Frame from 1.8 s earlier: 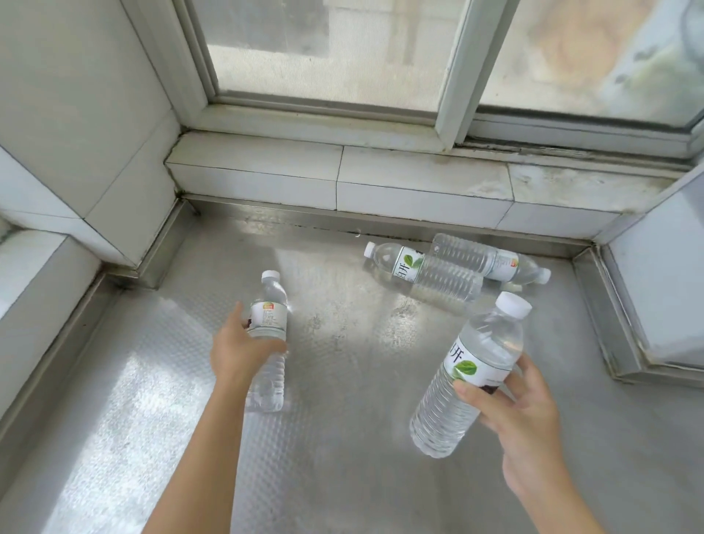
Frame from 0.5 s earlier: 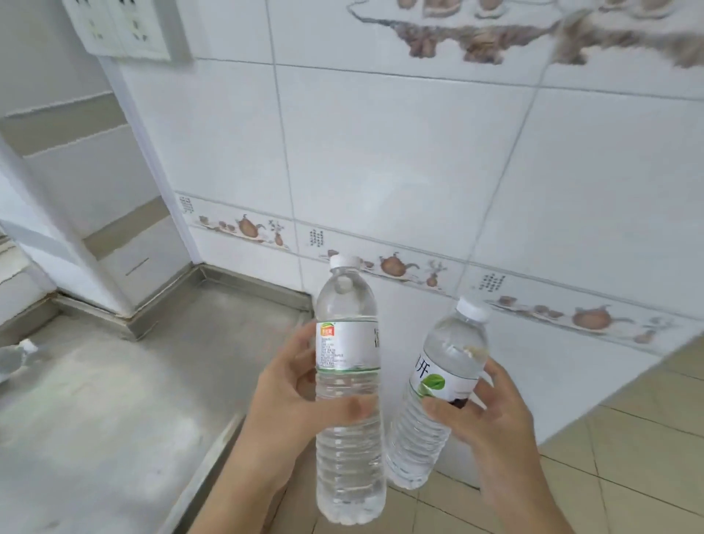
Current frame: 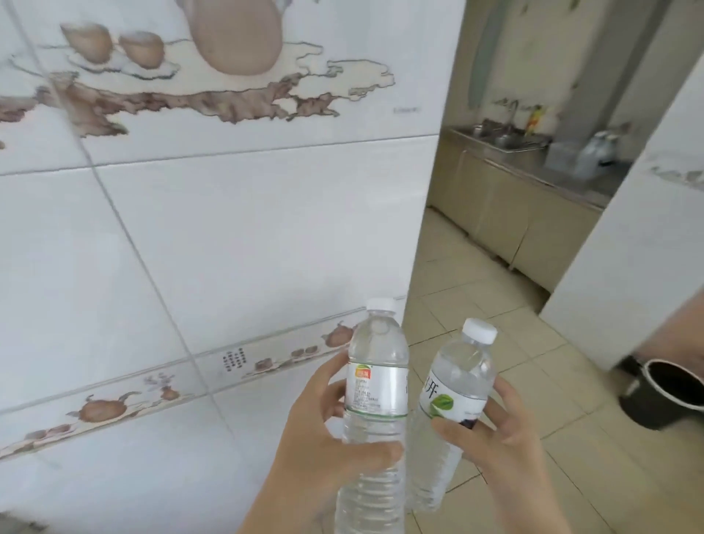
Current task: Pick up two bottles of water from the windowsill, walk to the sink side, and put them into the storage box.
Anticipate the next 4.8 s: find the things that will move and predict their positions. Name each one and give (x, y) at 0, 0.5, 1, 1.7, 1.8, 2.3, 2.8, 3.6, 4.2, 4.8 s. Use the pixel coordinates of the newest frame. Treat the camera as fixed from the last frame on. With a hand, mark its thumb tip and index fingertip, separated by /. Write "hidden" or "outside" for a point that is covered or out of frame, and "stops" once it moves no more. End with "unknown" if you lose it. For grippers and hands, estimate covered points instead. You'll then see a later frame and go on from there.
clear water bottle with white cap: (375, 424) (480, 318) (555, 237) (542, 158) (544, 149) (555, 135) (559, 126) (569, 116) (574, 129) (570, 139)
clear water bottle with white cap: (449, 416) (548, 341) (598, 263) (570, 178) (571, 170) (573, 154) (577, 140) (581, 127) (581, 142) (579, 154)
left hand: (398, 464)/(358, 353) (498, 336)/(482, 270) (571, 245)/(551, 206) (551, 163)/(543, 138) (553, 154)/(545, 131) (562, 137)/(553, 120) (565, 127)/(557, 115) (572, 120)/(569, 107) (576, 135)/(577, 123) (570, 145)/(574, 134)
right hand: (436, 442)/(463, 368) (535, 329)/(578, 303) (596, 247)/(623, 229) (569, 166)/(587, 152) (566, 161)/(586, 144) (570, 145)/(584, 133) (573, 130)/(586, 123) (574, 120)/(590, 111) (576, 134)/(589, 128) (575, 144)/(587, 141)

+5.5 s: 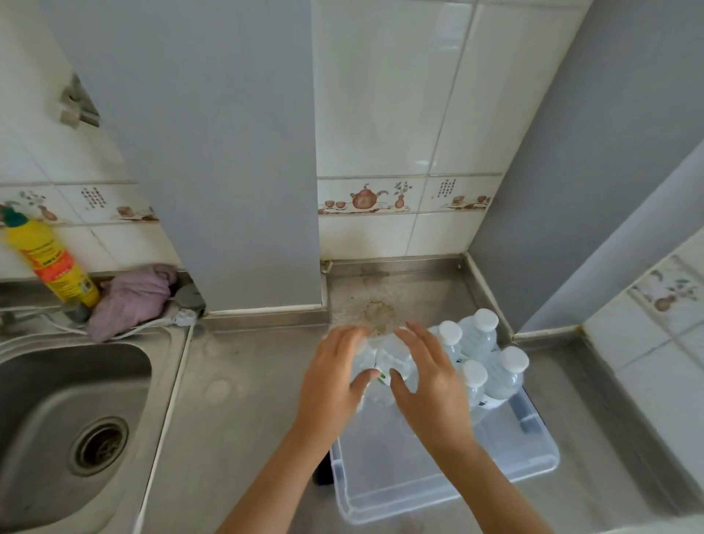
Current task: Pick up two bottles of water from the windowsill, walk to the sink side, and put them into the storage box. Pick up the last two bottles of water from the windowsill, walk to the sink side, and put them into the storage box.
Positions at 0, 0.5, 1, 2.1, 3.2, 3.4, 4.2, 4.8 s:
left hand: (378, 370)/(368, 330) (378, 374)/(375, 335) (571, 510)/(561, 449) unknown
right hand: (391, 377)/(395, 334) (404, 411)/(409, 359) outside/(633, 511) unknown

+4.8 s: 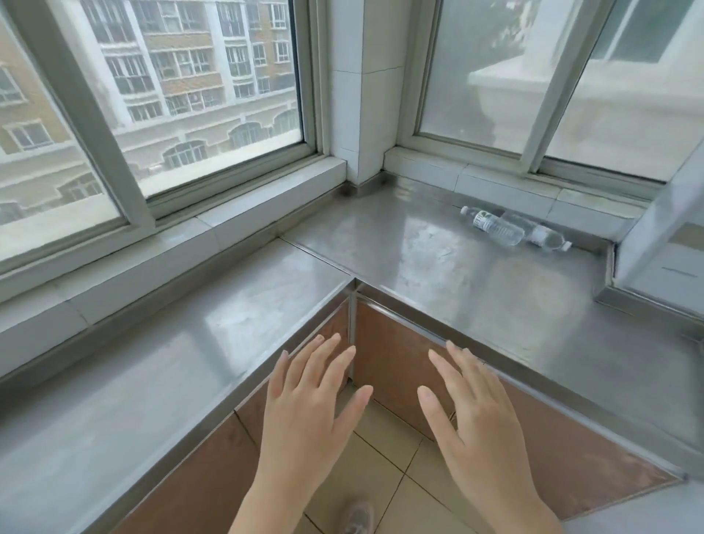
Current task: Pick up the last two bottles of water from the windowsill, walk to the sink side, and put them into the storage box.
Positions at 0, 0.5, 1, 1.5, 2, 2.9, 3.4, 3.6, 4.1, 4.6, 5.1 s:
clear water bottle with white cap: (493, 226) (493, 226) (493, 226) (490, 226) (485, 226) (474, 221) (490, 208) (494, 212) (511, 204) (535, 230) (606, 365)
clear water bottle with white cap: (537, 233) (537, 233) (537, 233) (537, 233) (533, 234) (533, 223) (534, 213) (541, 210) (553, 205) (568, 243) (638, 429)
left hand: (366, 387)/(352, 355) (451, 250)/(442, 240) (503, 207)/(492, 203) (507, 217)/(474, 218) (500, 218)/(473, 206) (485, 215)/(473, 205) (504, 205)/(486, 188) (510, 208)/(491, 190) (522, 204)/(517, 175) (532, 232)/(563, 191) (576, 368)/(690, 322)
right hand: (425, 392)/(427, 352) (490, 251)/(495, 245) (522, 216)/(523, 217) (531, 219)/(530, 222) (537, 222)/(530, 239) (533, 219)/(538, 219) (531, 201)/(543, 202) (533, 204)/(556, 194) (533, 207)/(578, 177) (545, 234)/(624, 219) (606, 405)/outside

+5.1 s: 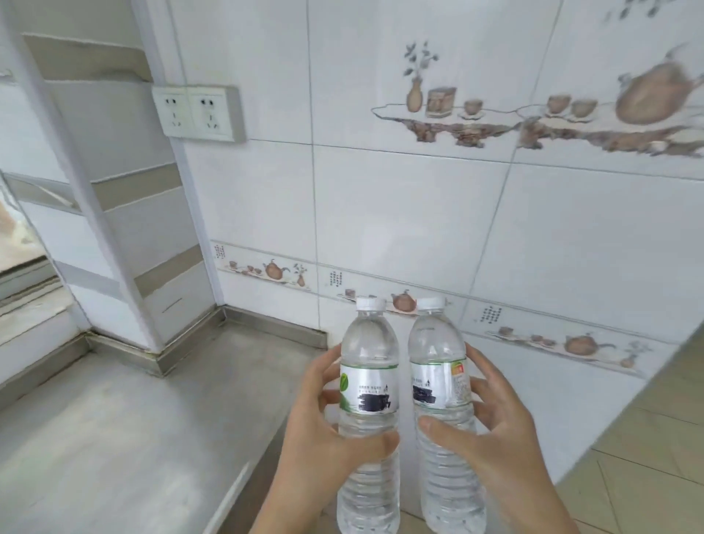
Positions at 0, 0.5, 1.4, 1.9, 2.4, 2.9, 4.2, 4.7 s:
clear water bottle with white cap: (368, 418) outside outside outside outside outside outside outside
clear water bottle with white cap: (443, 418) outside outside outside outside outside outside outside
left hand: (399, 454)/(356, 349) outside outside outside outside outside outside outside
right hand: (421, 434)/(456, 349) outside outside outside outside outside outside outside

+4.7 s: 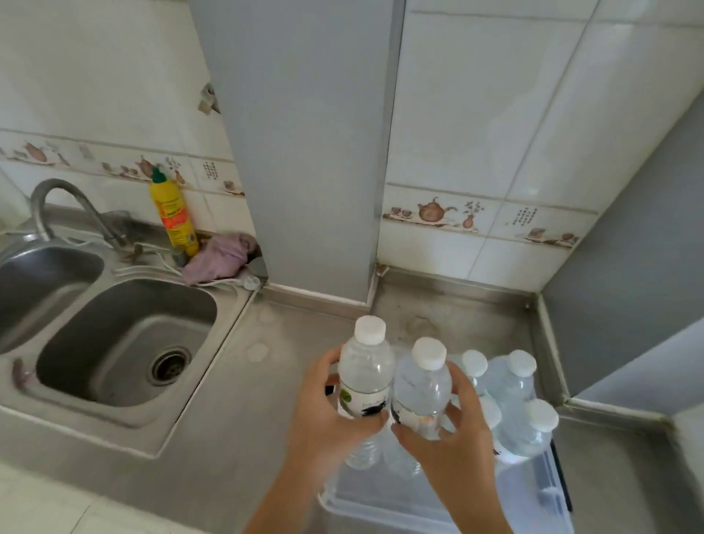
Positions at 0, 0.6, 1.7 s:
clear water bottle with white cap: (364, 391) (362, 401) (367, 423)
clear water bottle with white cap: (417, 405) (411, 417) (409, 430)
left hand: (387, 421)/(356, 354) (393, 434)/(359, 373) (397, 483)/(348, 429)
right hand: (389, 431)/(433, 368) (385, 424)/(413, 386) outside/(475, 499)

